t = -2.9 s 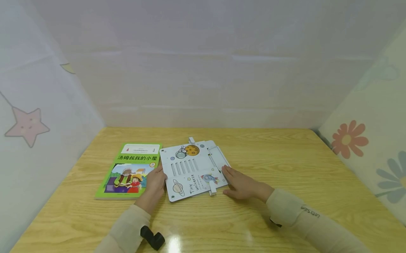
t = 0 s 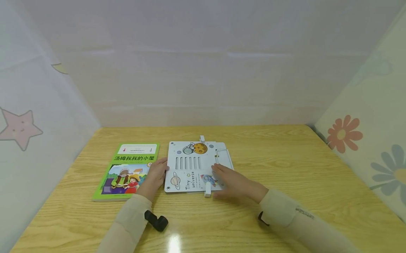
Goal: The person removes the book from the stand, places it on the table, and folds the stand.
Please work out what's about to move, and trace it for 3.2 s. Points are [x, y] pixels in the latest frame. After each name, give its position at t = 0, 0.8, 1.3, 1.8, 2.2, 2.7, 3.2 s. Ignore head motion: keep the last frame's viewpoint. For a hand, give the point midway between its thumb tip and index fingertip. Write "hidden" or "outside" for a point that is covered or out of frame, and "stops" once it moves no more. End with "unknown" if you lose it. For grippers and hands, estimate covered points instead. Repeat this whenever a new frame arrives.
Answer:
right hand: [216, 182] [208, 187] [209, 185] [209, 184] [209, 184] [213, 157] [212, 138]

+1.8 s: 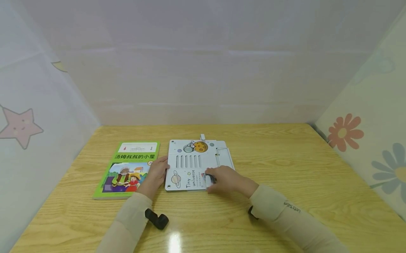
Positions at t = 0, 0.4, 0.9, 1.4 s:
right hand: [209, 183] [210, 183] [214, 156] [212, 137]

